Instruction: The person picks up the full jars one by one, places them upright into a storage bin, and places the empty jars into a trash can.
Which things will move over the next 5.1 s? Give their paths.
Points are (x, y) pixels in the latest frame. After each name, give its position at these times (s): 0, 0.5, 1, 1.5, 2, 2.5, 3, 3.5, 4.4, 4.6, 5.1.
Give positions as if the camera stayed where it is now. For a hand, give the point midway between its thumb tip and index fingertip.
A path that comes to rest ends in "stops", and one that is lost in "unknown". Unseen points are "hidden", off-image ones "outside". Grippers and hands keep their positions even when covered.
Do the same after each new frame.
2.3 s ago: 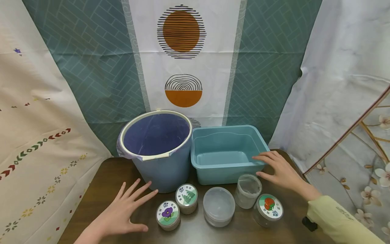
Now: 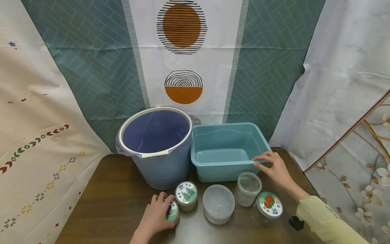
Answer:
full jar with purple flower lid: (169, 213) (169, 208) (184, 191) (204, 163) (215, 142) (224, 133) (223, 134) (221, 137) (228, 141) (212, 153) (212, 153)
left hand: (173, 212) (171, 208) (185, 192) (209, 163) (221, 141) (228, 132) (227, 134) (225, 136) (232, 133) stops

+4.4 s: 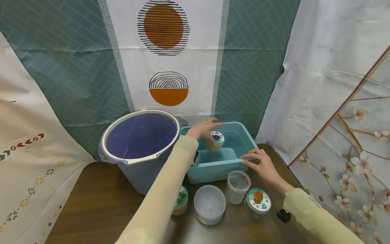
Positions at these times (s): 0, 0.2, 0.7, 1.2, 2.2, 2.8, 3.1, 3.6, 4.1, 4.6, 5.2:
full jar with purple flower lid: (215, 141) (200, 153) stops
left hand: (219, 133) (220, 133) (220, 133) (218, 139) (199, 166) (190, 180) (187, 183) (185, 191) (183, 197) (183, 197) (180, 202)

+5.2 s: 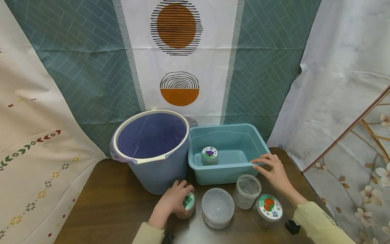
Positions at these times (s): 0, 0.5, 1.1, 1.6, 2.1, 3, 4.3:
full jar with green tree lid: (186, 204) (188, 202) (207, 181) (222, 169) (234, 145) (235, 128) (229, 152)
left hand: (188, 204) (191, 202) (210, 182) (226, 170) (239, 145) (240, 123) (238, 125)

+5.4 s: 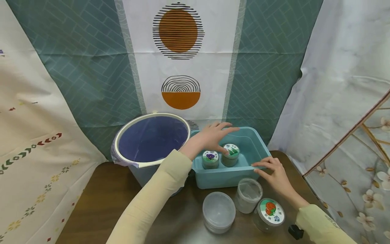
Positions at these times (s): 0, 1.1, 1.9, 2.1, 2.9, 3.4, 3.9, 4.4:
left hand: (232, 142) (167, 154) (140, 168) stops
right hand: (253, 170) (253, 171) (253, 170) (253, 171) (253, 170) (253, 169) (261, 182) (261, 200)

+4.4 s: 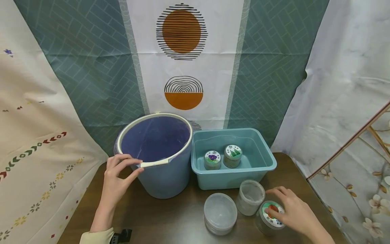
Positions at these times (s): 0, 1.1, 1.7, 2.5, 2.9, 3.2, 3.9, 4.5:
empty jar with red flower lid: (271, 217) (270, 218) (278, 215) (265, 182) (239, 172) (229, 165) (186, 125) (150, 113)
right hand: (263, 203) (265, 217) (274, 213) (260, 184) (235, 172) (224, 164) (178, 125) (140, 112)

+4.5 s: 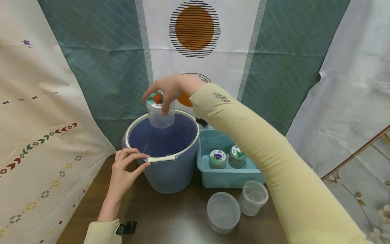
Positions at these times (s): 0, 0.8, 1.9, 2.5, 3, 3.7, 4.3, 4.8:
empty jar with red flower lid: (160, 110) (152, 127) (153, 138) hidden hidden hidden hidden hidden
right hand: (150, 108) (141, 125) (141, 127) (146, 127) (159, 130) (200, 161) (228, 178) (238, 186)

